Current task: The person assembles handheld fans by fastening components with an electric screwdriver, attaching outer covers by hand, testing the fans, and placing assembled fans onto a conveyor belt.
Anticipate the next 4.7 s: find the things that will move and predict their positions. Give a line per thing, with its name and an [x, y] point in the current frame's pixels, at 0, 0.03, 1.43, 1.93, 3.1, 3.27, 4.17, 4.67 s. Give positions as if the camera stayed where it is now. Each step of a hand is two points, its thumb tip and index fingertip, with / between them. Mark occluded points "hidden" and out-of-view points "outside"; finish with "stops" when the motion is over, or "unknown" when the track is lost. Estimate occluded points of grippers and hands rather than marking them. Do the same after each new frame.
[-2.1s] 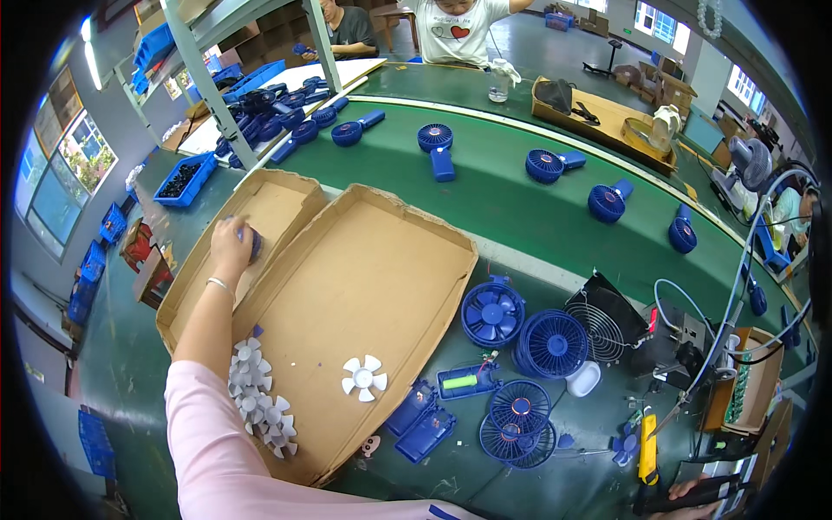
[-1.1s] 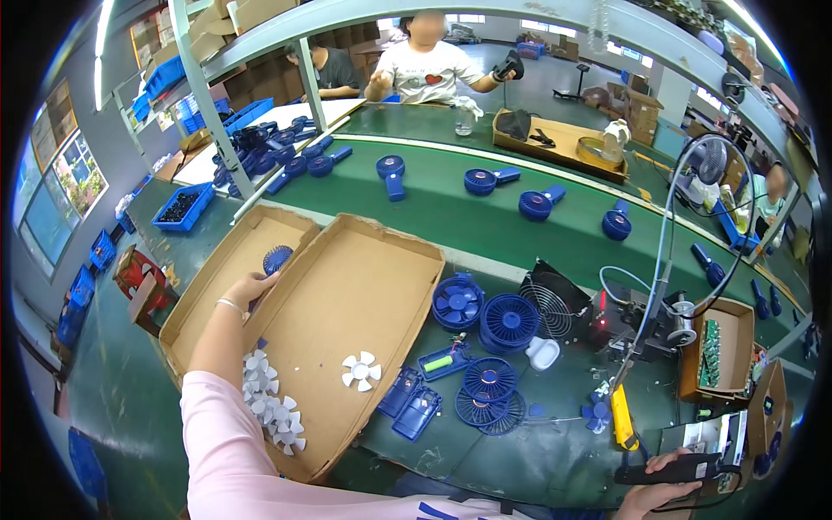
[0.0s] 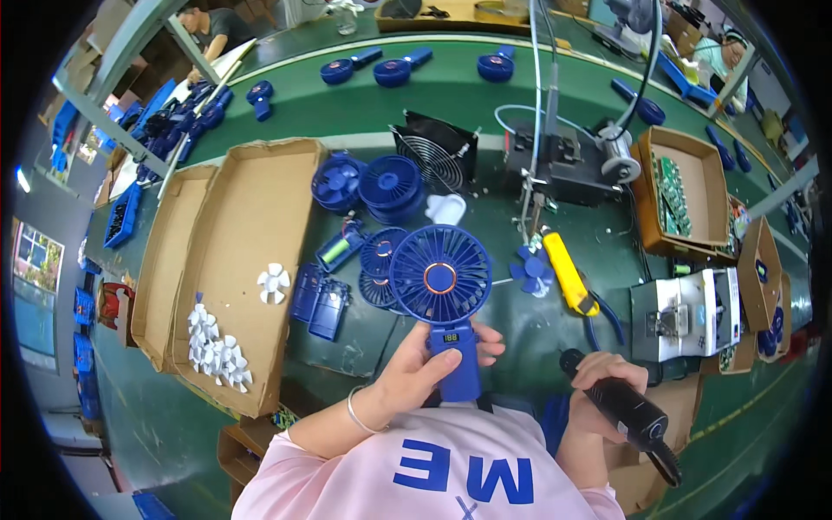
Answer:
blue handheld fan: [447, 316] [450, 318] [446, 330] [448, 325] [443, 335] [445, 339] [473, 350] [478, 361]
black electric screwdriver: [619, 403] [619, 400] [617, 372] [618, 372] [620, 367] [621, 366] stops
round blue front fan grille: [439, 276] [443, 276] [450, 293] [450, 287] [428, 302] [432, 307] [443, 314] [447, 324]
left hand: [455, 351]/[466, 311] [461, 355]/[472, 315] [459, 360]/[449, 305] [456, 361]/[466, 322] [461, 382]/[474, 315] [462, 380]/[474, 314] [466, 377]/[496, 340] [467, 391]/[507, 353]
right hand: [633, 434]/[611, 366] [630, 436]/[610, 369] [670, 414]/[638, 345] [671, 416]/[642, 347] stops

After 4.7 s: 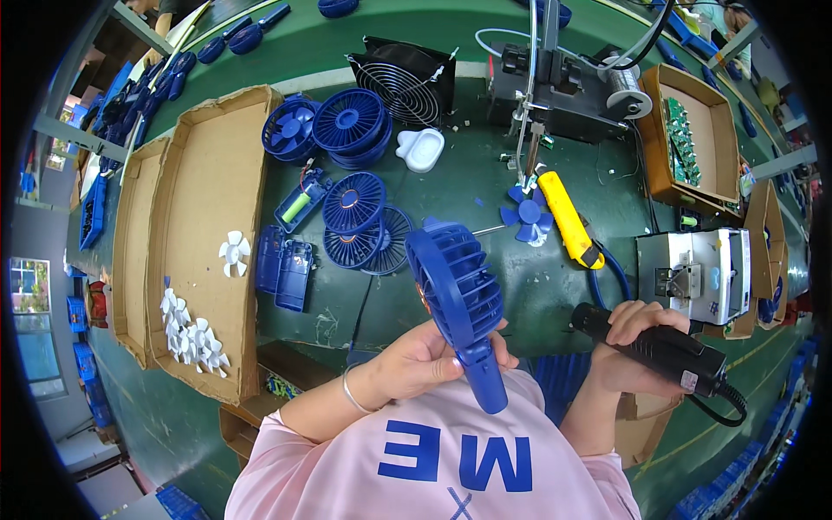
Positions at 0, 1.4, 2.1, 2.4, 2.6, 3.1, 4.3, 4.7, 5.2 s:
blue handheld fan: [468, 328] [462, 285] [481, 302] [486, 303] [497, 342] [460, 323] [437, 327] [493, 393] [473, 342]
black electric screwdriver: [654, 348] [648, 352] [672, 326] [631, 254] stops
round blue front fan grille: [428, 286] [490, 234] [544, 270] [539, 274] [543, 321] [508, 336] [562, 163] stops
blue fan blade: hidden hidden hidden hidden hidden hidden [491, 340] [534, 312] [579, 280]
left hand: [458, 369]/[502, 316] [495, 385]/[461, 286] [476, 360]/[459, 296] [478, 368]/[467, 305] [475, 381]/[487, 340] [468, 377]/[492, 279] [452, 351]/[476, 289] [506, 400]/[518, 324] [515, 399]/[513, 305]
right hand: [687, 399]/[664, 313] [691, 396]/[666, 310] [669, 310]/[672, 290] [639, 282]/[621, 249] [529, 347]/[568, 280] [473, 371]/[526, 289] [554, 305]/[549, 250] [493, 373]/[504, 337] [578, 301]/[574, 266]

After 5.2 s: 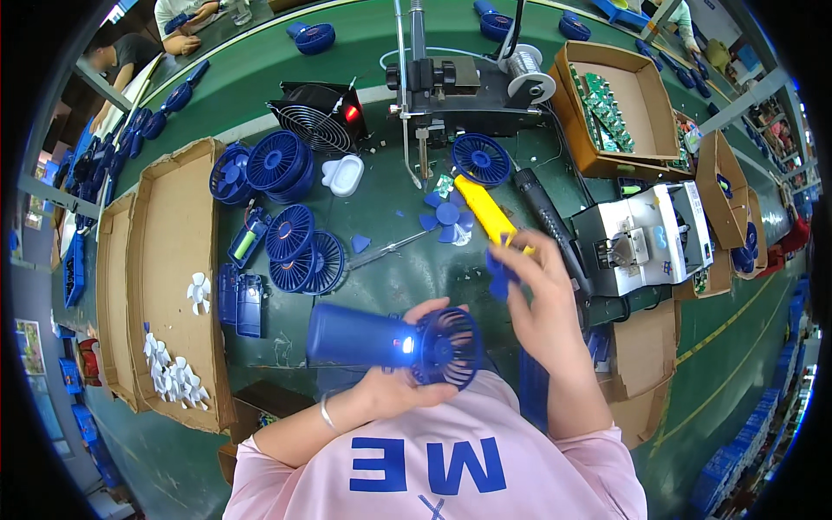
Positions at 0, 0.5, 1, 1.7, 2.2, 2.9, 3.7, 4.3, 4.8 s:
blue handheld fan: [403, 343] [467, 309] stops
black electric screwdriver: [553, 230] [553, 230] [607, 240] [595, 264] [503, 341] [500, 339] [482, 266] [478, 271] [533, 301]
blue fan blade: [502, 269] [517, 205] stops
left hand: [459, 394]/[445, 305] [464, 347]/[493, 345] [479, 352]/[481, 308] [484, 348]/[478, 304] [486, 350]/[483, 303] [487, 351]/[483, 308] [474, 336]/[466, 329] [474, 337]/[467, 328] [442, 298]/[456, 305]
right hand: [514, 291]/[498, 257] [599, 301]/[566, 289] [689, 290]/[667, 252] [651, 306]/[598, 229] [613, 408]/[584, 307] [641, 396]/[596, 309] [636, 319]/[545, 243] [632, 340]/[550, 248] [692, 367]/[643, 261]

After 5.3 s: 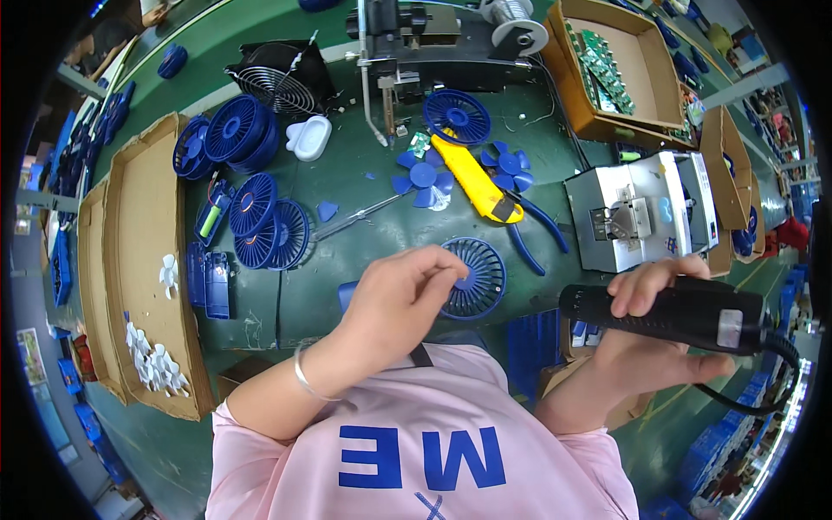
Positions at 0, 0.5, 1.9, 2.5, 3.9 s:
black electric screwdriver: [670, 313] [580, 379] [497, 393] [722, 270] [562, 349]
left hand: [460, 287]/[463, 280] [435, 279]/[435, 255] [428, 282]/[424, 267] [448, 296]/[470, 276] [467, 276]/[474, 262]
right hand: [731, 376]/[687, 256] [578, 407]/[592, 366] [469, 412]/[472, 395] [771, 356]/[739, 218] [557, 371]/[572, 314]

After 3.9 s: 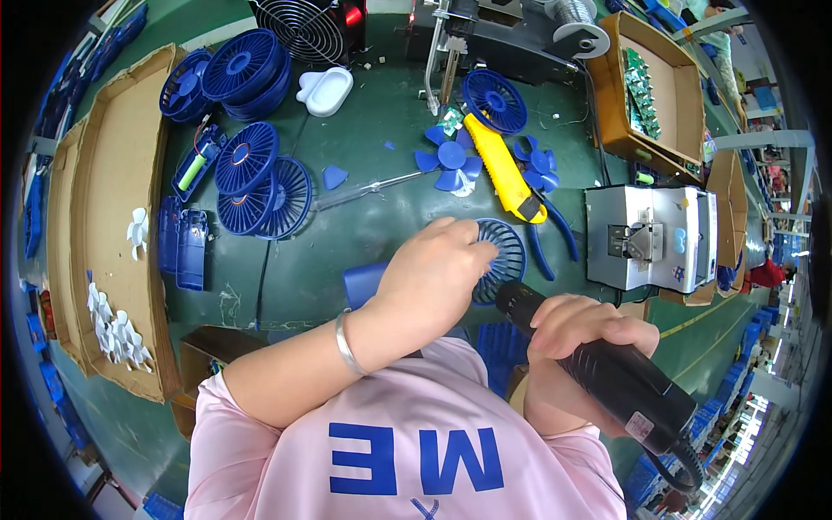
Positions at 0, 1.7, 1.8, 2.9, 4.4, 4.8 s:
blue handheld fan: [484, 265] [484, 265] [484, 265] [453, 268] [389, 315] [392, 309]
black electric screwdriver: [601, 367] [625, 256] [628, 253] [685, 219] [578, 199] [578, 199]
blue fan blade: [537, 162] [537, 162] [537, 162] [537, 162] [388, 259] [392, 270]
left hand: [480, 270]/[489, 256] [480, 324]/[483, 269] [479, 325]/[483, 270] [442, 303]/[436, 238] [405, 270]/[390, 246] [400, 277]/[385, 253]
right hand: [594, 388]/[613, 334] [713, 365]/[622, 203] [713, 359]/[616, 200] [701, 193]/[714, 190] [417, 292]/[437, 250] [411, 286]/[412, 243]

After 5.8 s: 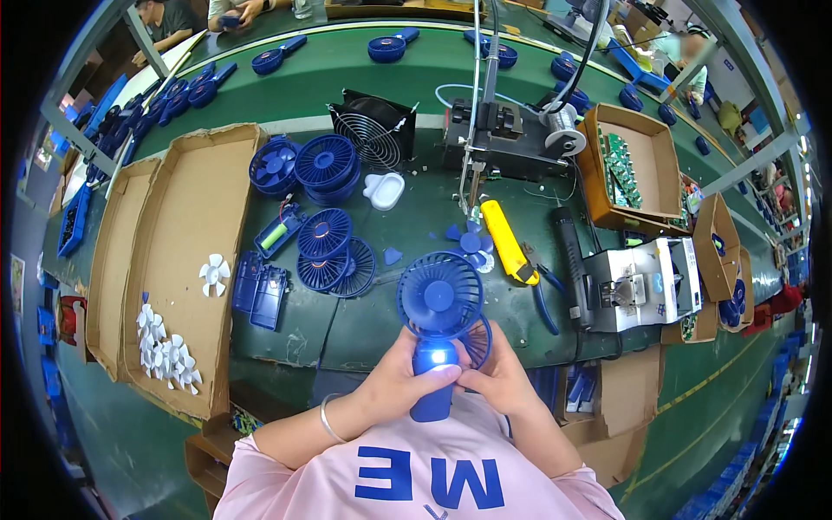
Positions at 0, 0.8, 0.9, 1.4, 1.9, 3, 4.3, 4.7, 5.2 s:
blue handheld fan: [437, 335] [464, 357] [465, 356] [461, 364] [485, 360] [237, 114] [247, 92] stops
round blue front fan grille: [473, 342] [491, 325] [493, 324] [488, 337] [500, 380] hidden hidden hidden hidden
blue fan head with copper ring: [573, 101] [573, 101] [573, 101] [573, 101] [573, 101] [573, 101] [481, 12] hidden [322, 331]
left hand: [455, 370]/[452, 325] [468, 389]/[442, 311] [472, 390]/[443, 312] [471, 383]/[453, 325] [489, 397]/[469, 347] [237, 86]/[242, 95] [452, 47]/[432, 37] outside [323, 344]/[311, 268]
right hand: [452, 377]/[461, 326] [464, 364]/[506, 307] [465, 363]/[509, 307] [460, 373]/[506, 316] [559, 323]/[501, 335] [512, 320]/[506, 326] [505, 324]/[506, 331] [506, 319]/[507, 322] [418, 339]/[418, 311]

